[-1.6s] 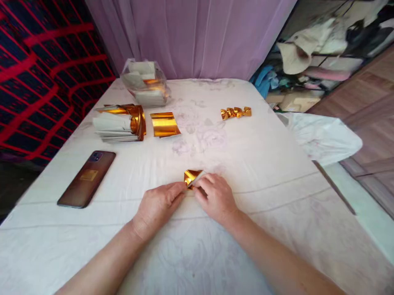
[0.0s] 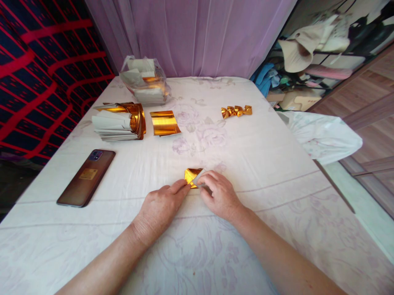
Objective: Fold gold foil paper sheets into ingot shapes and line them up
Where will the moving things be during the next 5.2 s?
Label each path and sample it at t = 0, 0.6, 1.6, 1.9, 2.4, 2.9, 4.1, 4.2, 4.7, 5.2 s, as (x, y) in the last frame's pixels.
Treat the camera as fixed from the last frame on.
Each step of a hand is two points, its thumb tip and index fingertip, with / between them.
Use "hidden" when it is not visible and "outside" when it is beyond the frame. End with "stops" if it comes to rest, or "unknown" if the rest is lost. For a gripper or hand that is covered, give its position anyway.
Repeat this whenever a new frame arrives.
left hand: (175, 198)/(189, 187) (174, 197)/(188, 187) (177, 197)/(188, 189) (177, 197)/(189, 190) (173, 199)/(187, 189) (171, 198)/(186, 190) (183, 193)/(186, 184) (184, 193)/(186, 183) (188, 195)/(187, 196) (187, 194)/(189, 195)
right hand: (204, 187)/(197, 187) (202, 189)/(193, 190) (205, 193)/(196, 194) (205, 193)/(198, 195) (201, 193)/(196, 194) (207, 193)/(201, 195) (206, 185)/(202, 187) (203, 188)/(199, 190) (198, 192)/(197, 197) (199, 192)/(198, 196)

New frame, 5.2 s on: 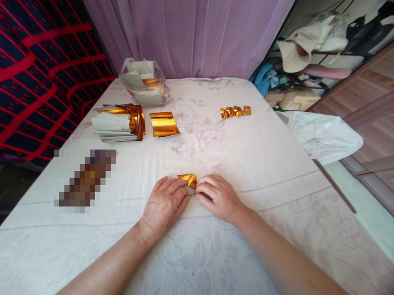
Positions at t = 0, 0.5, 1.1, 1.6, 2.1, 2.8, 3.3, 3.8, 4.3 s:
left hand: (186, 195)/(188, 195) (189, 192)/(188, 194) (188, 192)/(188, 193) (189, 191)/(188, 192) (186, 192)/(188, 190) (184, 191)/(187, 184) (179, 192)/(187, 184) (167, 185)/(180, 179) (174, 187)/(181, 181)
right hand: (198, 192)/(197, 196) (199, 193)/(197, 193) (199, 190)/(196, 192) (199, 191)/(196, 192) (200, 191)/(197, 192) (193, 186)/(195, 188) (194, 193)/(193, 190) (192, 193)/(191, 192) (194, 191)/(191, 191)

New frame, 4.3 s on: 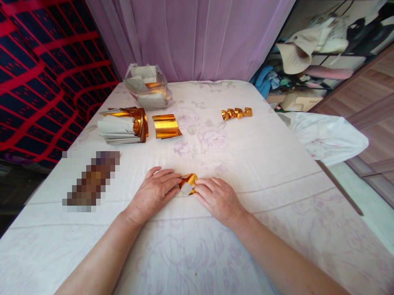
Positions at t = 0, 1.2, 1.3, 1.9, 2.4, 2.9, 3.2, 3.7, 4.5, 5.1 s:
folded gold foil ingot: (189, 183) (193, 179) (193, 179) (194, 178) (193, 178) (193, 177) (194, 177) (196, 175) (189, 176) (191, 177)
left hand: (177, 188)/(184, 182) (185, 187)/(188, 184) (186, 187)/(189, 183) (186, 182)/(184, 183) (185, 180)/(182, 182) (184, 178)/(187, 176) (184, 183)/(193, 178) (186, 175)/(187, 173) (181, 175)/(189, 172) (182, 176)/(190, 172)
right hand: (197, 191)/(194, 192) (204, 188)/(198, 188) (204, 187)/(198, 187) (203, 182)/(201, 186) (202, 179)/(203, 182) (203, 179)/(200, 178) (203, 180)/(197, 180) (192, 178)/(197, 177) (198, 184)/(193, 174) (201, 184)/(195, 177)

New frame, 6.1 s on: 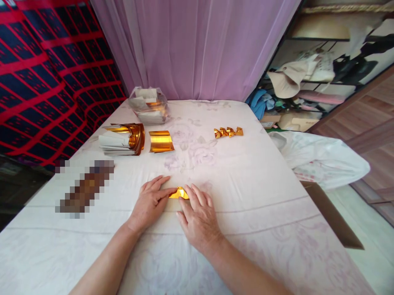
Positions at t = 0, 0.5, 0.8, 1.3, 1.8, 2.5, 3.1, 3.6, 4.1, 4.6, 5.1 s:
left hand: (165, 193)/(176, 189) (164, 195)/(176, 190) (166, 196)/(177, 189) (167, 195)/(178, 188) (167, 198)/(176, 191) (173, 190)/(176, 189) (170, 190)/(172, 187) (171, 190)/(169, 190) (172, 192)/(170, 195) (174, 194)/(174, 197) (176, 195)/(175, 198)
right hand: (176, 211)/(178, 199) (184, 208)/(185, 199) (189, 207)/(188, 199) (181, 211)/(180, 195) (189, 210)/(189, 196) (190, 195)/(187, 195) (189, 192)/(186, 193) (189, 194)/(188, 197) stops

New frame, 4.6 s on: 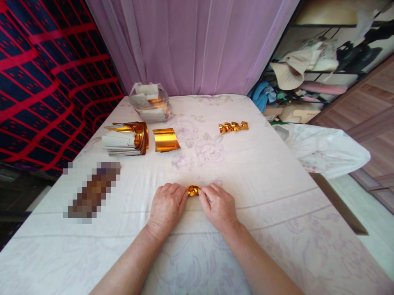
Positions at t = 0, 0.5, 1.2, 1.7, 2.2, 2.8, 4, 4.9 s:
folded gold foil ingot: (193, 191) (194, 193) (191, 191) (192, 190) (190, 191) (191, 193) (204, 153) (215, 128)
left hand: (186, 193)/(185, 196) (187, 193)/(186, 197) (184, 191)/(182, 194) (184, 192)/(184, 193) (182, 190)/(183, 192) (183, 191)/(183, 192) (163, 175)/(166, 173) (161, 174)/(163, 173)
right hand: (203, 191)/(201, 197) (203, 190)/(200, 197) (200, 192)/(201, 198) (200, 192)/(201, 199) (200, 193)/(201, 199) (199, 195)/(200, 200) (212, 158)/(210, 165) (216, 131)/(217, 137)

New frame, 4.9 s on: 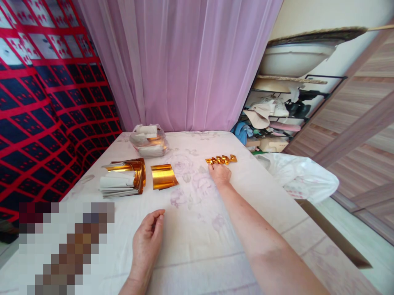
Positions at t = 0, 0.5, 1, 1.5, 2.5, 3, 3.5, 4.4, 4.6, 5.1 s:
gold foil sheet with white back: (164, 176) (164, 176) (163, 175) (163, 177) (199, 209) (197, 218) (185, 214) stops
left hand: (162, 216)/(163, 213) (161, 215)/(163, 212) (160, 216)/(164, 212) (161, 216)/(165, 212) (163, 218)/(159, 203) (189, 235)/(193, 215) (171, 224)/(178, 209) stops
right hand: (211, 165)/(213, 169) (181, 188)/(181, 183) (168, 189)/(170, 192) (169, 190)/(172, 190) (210, 209)/(215, 221) (203, 220)/(200, 214) (207, 188)/(205, 180) (204, 167)/(212, 164) stops

